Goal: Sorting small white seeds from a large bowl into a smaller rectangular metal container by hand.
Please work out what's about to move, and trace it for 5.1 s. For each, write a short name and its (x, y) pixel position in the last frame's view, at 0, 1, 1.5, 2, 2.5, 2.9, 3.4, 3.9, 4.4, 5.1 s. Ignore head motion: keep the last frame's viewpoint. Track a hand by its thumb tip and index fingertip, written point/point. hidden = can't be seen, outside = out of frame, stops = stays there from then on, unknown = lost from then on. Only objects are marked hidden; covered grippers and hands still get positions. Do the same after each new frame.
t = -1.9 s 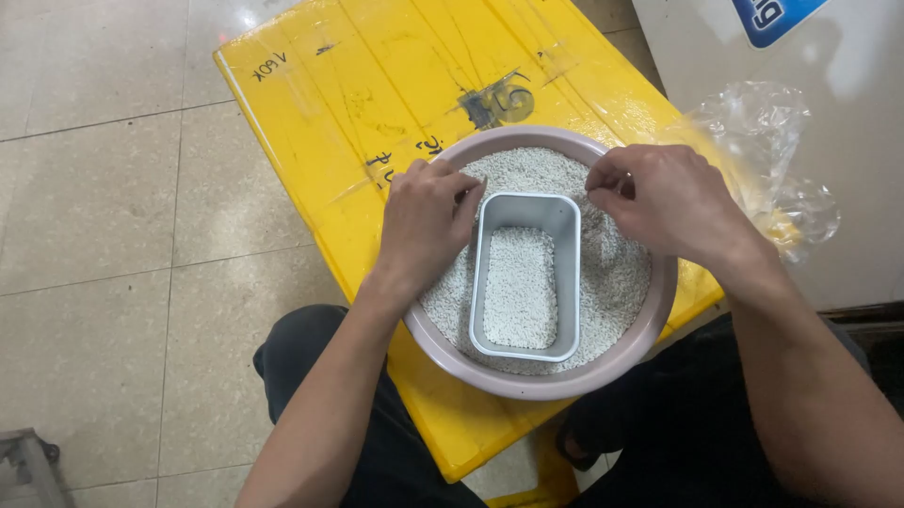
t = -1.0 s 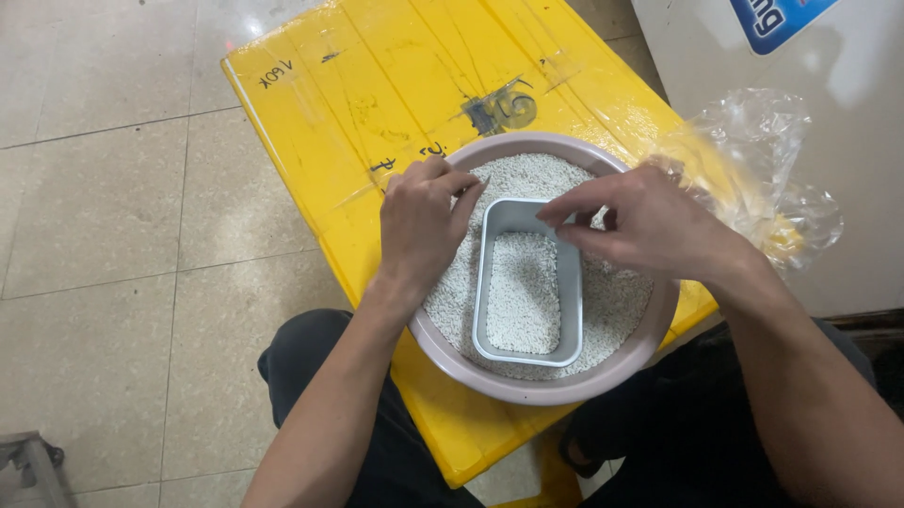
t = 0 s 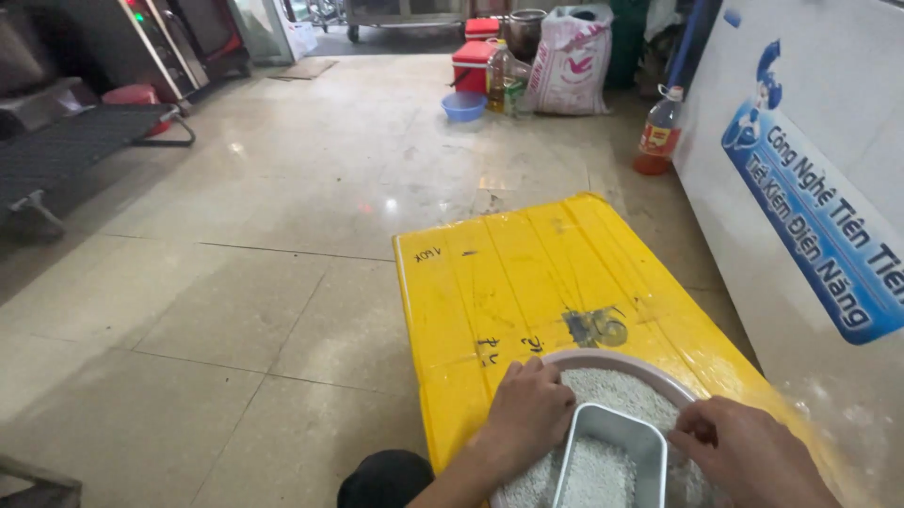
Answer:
pinch of white seeds: hidden hidden hidden (515, 284) (567, 295) (604, 335) (591, 359) (601, 356) (631, 386) (600, 364)
pinch of white seeds: hidden hidden hidden (579, 287) (643, 326) (674, 340) (672, 366) (688, 394) (697, 371) (688, 387)
left hand: (574, 404)/(566, 409) (589, 386)/(585, 383) (586, 347)/(583, 344) (514, 288)/(513, 285) (563, 303)/(557, 300) (601, 343)/(599, 341) (592, 363)/(589, 359) (599, 362)/(595, 359) (632, 393)/(623, 382) (599, 366)/(594, 365)
right hand: (677, 446)/(688, 452) (666, 372)/(658, 358) (680, 367)/(685, 373) (597, 298)/(583, 287) (654, 337)/(650, 330) (684, 349)/(687, 344) (692, 382)/(674, 370) (703, 408)/(693, 395) (706, 381)/(707, 375) (700, 396)/(695, 390)

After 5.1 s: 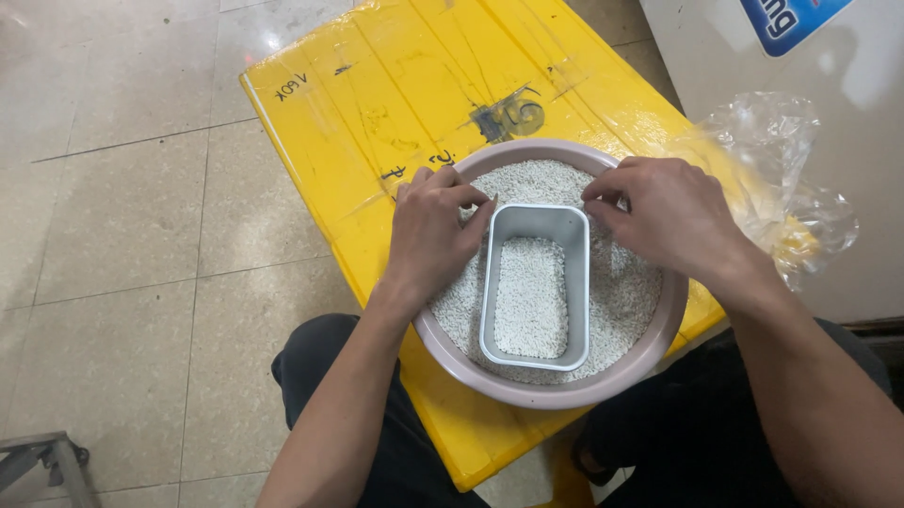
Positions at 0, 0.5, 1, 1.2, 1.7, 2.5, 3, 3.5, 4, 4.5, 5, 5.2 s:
pinch of white seeds: (492, 202) (493, 194) (513, 201) (527, 217) (512, 184) (485, 203) (485, 189) (503, 191) (483, 211) (515, 204) (483, 217) (484, 223)
pinch of white seeds: (585, 202) (586, 212) (560, 200) (579, 184) (584, 214) (558, 199) (586, 200) (588, 203) (567, 193) (585, 219) (591, 217) (566, 214)
left hand: (490, 205)/(486, 206) (489, 198)/(486, 200) (512, 208)/(507, 206) (526, 222)/(517, 221) (515, 194)/(512, 194) (484, 207)/(477, 208) (484, 195)/(481, 200) (501, 196)/(500, 200) (482, 213)/(479, 214) (515, 207)/(506, 210) (483, 217)/(478, 221) (484, 226)/(479, 226)
right hand: (597, 207)/(593, 203) (602, 222)/(594, 215) (576, 213)/(566, 205) (595, 195)/(583, 186) (602, 223)/(589, 214) (571, 202)/(566, 197) (600, 211)/(591, 204) (602, 211)/(602, 202) (585, 200)/(574, 192) (597, 226)/(592, 217) (602, 225)/(615, 214) (577, 221)/(582, 214)

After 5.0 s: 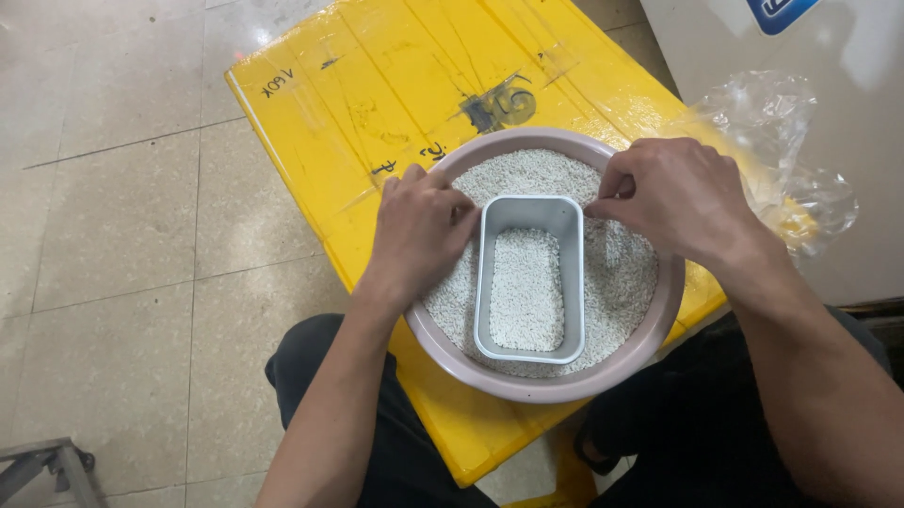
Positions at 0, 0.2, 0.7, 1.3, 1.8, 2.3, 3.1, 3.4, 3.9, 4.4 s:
pinch of white seeds: (476, 210) (478, 217) (515, 207) (478, 211) (481, 195) (516, 202) (515, 202) (481, 197) hidden hidden
pinch of white seeds: (588, 207) (562, 205) (581, 194) (585, 186) (547, 214) (566, 178) (582, 201) (586, 200) hidden hidden
left hand: (476, 211)/(471, 214) (477, 220)/(472, 220) (515, 212)/(504, 215) (478, 213)/(473, 212) (477, 201)/(474, 201) (513, 212)/(513, 209) (513, 210)/(512, 208) (480, 200)/(476, 199) (596, 460)/(586, 458) (612, 484)/(606, 485)
right hand: (599, 215)/(612, 203) (573, 212)/(578, 205) (592, 201)/(587, 198) (601, 194)/(605, 189) (557, 219)/(564, 211) (584, 191)/(571, 180) (596, 208)/(589, 201) (606, 209)/(593, 204) (680, 486)/(680, 486) outside

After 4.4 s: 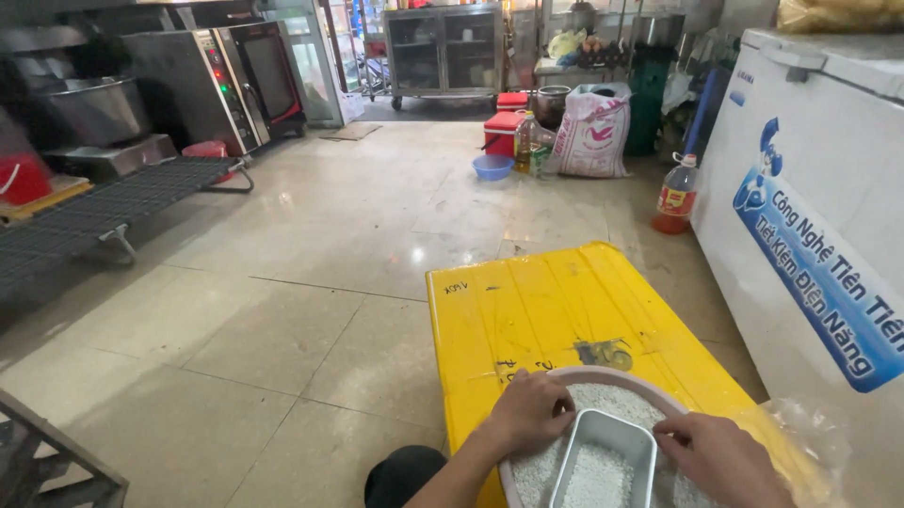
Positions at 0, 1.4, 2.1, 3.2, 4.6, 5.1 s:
left hand: (570, 415)/(566, 419) (676, 435)/(662, 423) (601, 361)/(593, 353) (595, 325)/(586, 321) (480, 237)/(475, 240) (497, 244)/(496, 240)
right hand: (665, 446)/(660, 446) (730, 453)/(727, 450) (702, 403)/(697, 397) (680, 357)/(679, 353) (581, 244)/(577, 238) (580, 218)/(587, 218)

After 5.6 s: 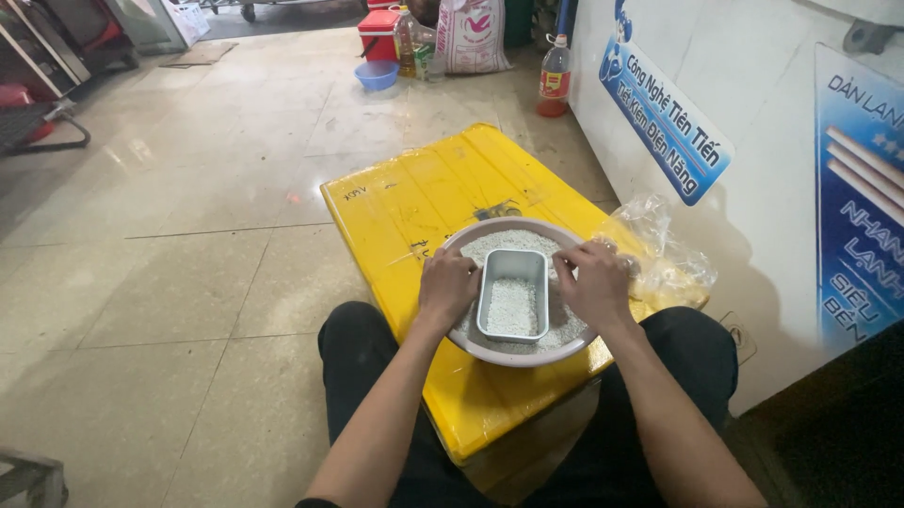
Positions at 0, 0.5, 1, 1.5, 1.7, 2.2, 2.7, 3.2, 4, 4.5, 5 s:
left hand: (480, 270)/(473, 275) (479, 261)/(475, 266) (486, 260)/(485, 262) (482, 272)/(478, 275) (489, 263)/(486, 263) (506, 275)/(500, 272) (481, 273)/(479, 274) (480, 263)/(476, 264) (495, 264)/(487, 267) (478, 269)/(471, 274) (477, 261)/(470, 265)
right hand: (555, 264)/(557, 262) (557, 269)/(557, 270) (556, 261)/(560, 263) (542, 264)/(539, 261) (557, 264)/(558, 263) (555, 271)/(557, 271) (536, 270)/(541, 265) (555, 260)/(559, 262) (556, 273)/(556, 272) (555, 258)/(569, 264) (542, 263)/(544, 262)

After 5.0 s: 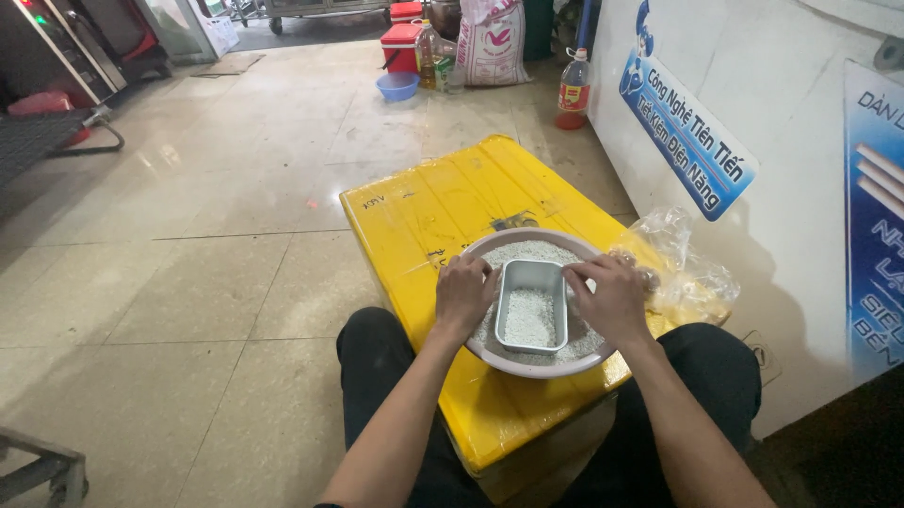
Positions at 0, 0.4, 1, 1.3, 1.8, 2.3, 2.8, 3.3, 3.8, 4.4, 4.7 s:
left hand: (498, 272)/(490, 277) (506, 276)/(506, 277) (498, 281)/(492, 286) (498, 280)/(492, 283) (514, 285)/(513, 282) (496, 273)/(494, 277) (500, 283)/(494, 286) (519, 291)/(516, 291) (504, 289)/(498, 291) (505, 280)/(500, 283) (513, 291)/(507, 291)
right hand: (563, 276)/(565, 275) (574, 291)/(568, 289) (564, 278)/(572, 277) (549, 297)/(549, 294) (574, 288)/(571, 284) (576, 286)/(578, 285) (568, 284)/(562, 281) (579, 296)/(578, 294) (579, 290)/(581, 290) (564, 283)/(563, 281) (567, 293)/(568, 290)

